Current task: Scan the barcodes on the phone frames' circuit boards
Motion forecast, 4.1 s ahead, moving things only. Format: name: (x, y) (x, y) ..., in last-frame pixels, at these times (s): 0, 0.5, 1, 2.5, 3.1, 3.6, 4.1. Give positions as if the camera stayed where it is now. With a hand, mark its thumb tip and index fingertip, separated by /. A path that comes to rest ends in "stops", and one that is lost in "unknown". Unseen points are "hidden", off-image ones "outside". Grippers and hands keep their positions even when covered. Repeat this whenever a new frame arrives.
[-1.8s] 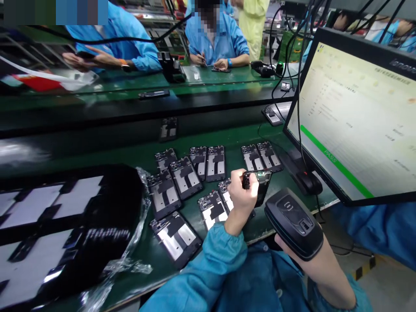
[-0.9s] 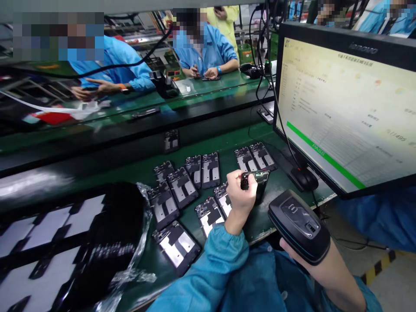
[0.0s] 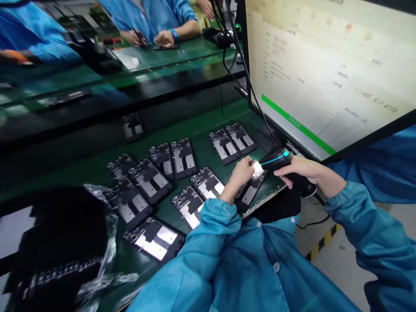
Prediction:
black handheld barcode scanner: (286, 166) (284, 166) (287, 164) (297, 166) (293, 167) (285, 162) (283, 159)
right hand: (273, 173)/(287, 179) (273, 172)/(281, 174) (277, 172)/(286, 175) (286, 174)/(292, 176) (279, 176)/(291, 178) (274, 173)/(286, 173) (277, 172)/(287, 172)

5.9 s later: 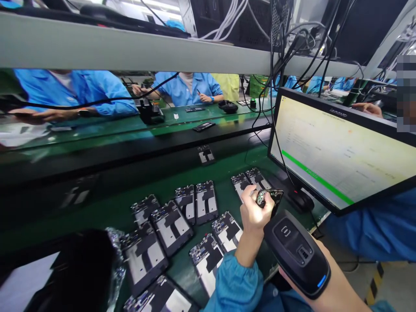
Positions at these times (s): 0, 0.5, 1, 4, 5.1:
black handheld barcode scanner: hidden hidden (310, 256) (287, 208) hidden
black phone frame with circuit board: (271, 203) (273, 203) (274, 204) (279, 246) (230, 157)
phone battery with pale label: hidden hidden hidden (274, 239) (219, 165)
left hand: (265, 195)/(252, 187) (266, 196)/(253, 188) (264, 193)/(253, 187) (269, 229)/(271, 220) (220, 152)/(215, 152)

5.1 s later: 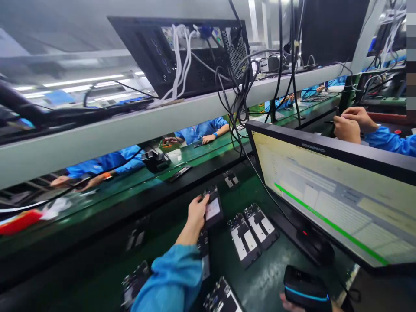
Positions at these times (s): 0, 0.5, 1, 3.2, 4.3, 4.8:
black handheld barcode scanner: hidden hidden (313, 308) outside outside outside
black phone frame with circuit board: (212, 207) (249, 168) stops
black phone frame with circuit board: (231, 179) (231, 176) (203, 198) (225, 269) (260, 279) (259, 266)
left hand: (211, 195)/(207, 194) (241, 172)/(230, 172) (198, 197)/(205, 192) (200, 273)/(225, 241) (250, 258)/(249, 256) (236, 267)/(244, 281)

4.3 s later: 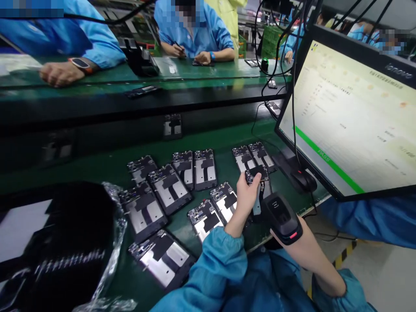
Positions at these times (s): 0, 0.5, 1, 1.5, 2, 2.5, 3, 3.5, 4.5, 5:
black handheld barcode scanner: (281, 218) (270, 212) (290, 216) (294, 241) (299, 240) (302, 241) (306, 242) (309, 248) (309, 243) (307, 241)
black phone frame with circuit board: (258, 191) (261, 181) (260, 185) (276, 187) (282, 188) (284, 187) (287, 187) stops
left hand: (260, 174)/(256, 173) (252, 173)/(253, 184) (252, 176)/(254, 184) (271, 180)/(263, 179) (276, 182)/(268, 180) (276, 180)/(267, 178) (278, 178)/(270, 176) (277, 179)/(268, 175) stops
right hand: (274, 228)/(274, 215) (263, 224)/(262, 213) (275, 229)/(279, 219) (285, 251)/(280, 239) (290, 248)/(288, 239) unknown

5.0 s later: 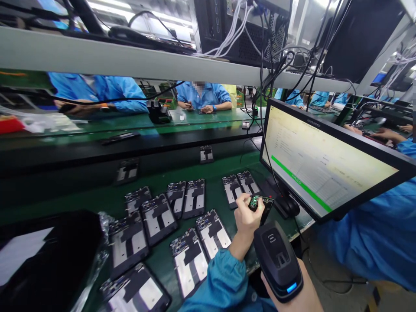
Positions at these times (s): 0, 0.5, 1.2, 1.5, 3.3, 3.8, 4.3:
black handheld barcode scanner: (278, 259) (277, 259) (277, 258) (277, 256) hidden (262, 214) (274, 207)
black phone frame with circuit board: (263, 207) (262, 207) (262, 207) (262, 205) (258, 236) (258, 236) (264, 242)
phone battery with pale label: hidden hidden hidden hidden (219, 199) (238, 195) (260, 239)
left hand: (258, 200)/(248, 196) (258, 200)/(247, 195) (257, 199)/(246, 194) (257, 198)/(247, 191) (216, 183)/(219, 180) (238, 188)/(242, 184) (257, 228)/(259, 223)
right hand: (272, 275)/(274, 259) (268, 271)/(270, 259) (269, 271)/(274, 259) (269, 264)/(269, 256) unknown

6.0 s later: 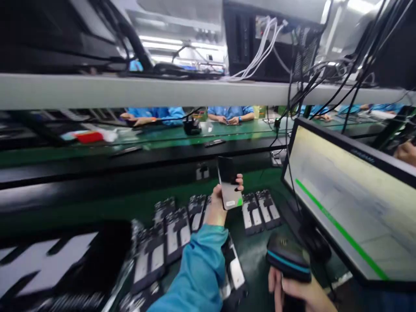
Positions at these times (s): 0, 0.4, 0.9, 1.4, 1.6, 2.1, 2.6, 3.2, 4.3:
black handheld barcode scanner: (289, 260) (285, 294) (276, 255) (270, 296) (271, 294) (256, 277) (269, 287) outside (286, 288)
black phone frame with circuit board: (229, 183) (243, 220) (251, 236) (252, 246) (251, 244) (253, 235) (252, 242) (262, 238) (263, 242)
left hand: (221, 182)/(233, 176) (230, 215)/(249, 203) (244, 229)/(247, 211) (252, 228)/(249, 228) (250, 226)/(246, 227) (239, 226)/(246, 230) (238, 230)/(242, 233) (257, 232)/(247, 222) (263, 228)/(254, 214)
right hand: (276, 272)/(270, 279) outside (255, 275)/(266, 263) outside/(266, 307) outside (243, 298)/(248, 273) (247, 309)/(258, 288) outside/(240, 304) (270, 296)/(274, 277)

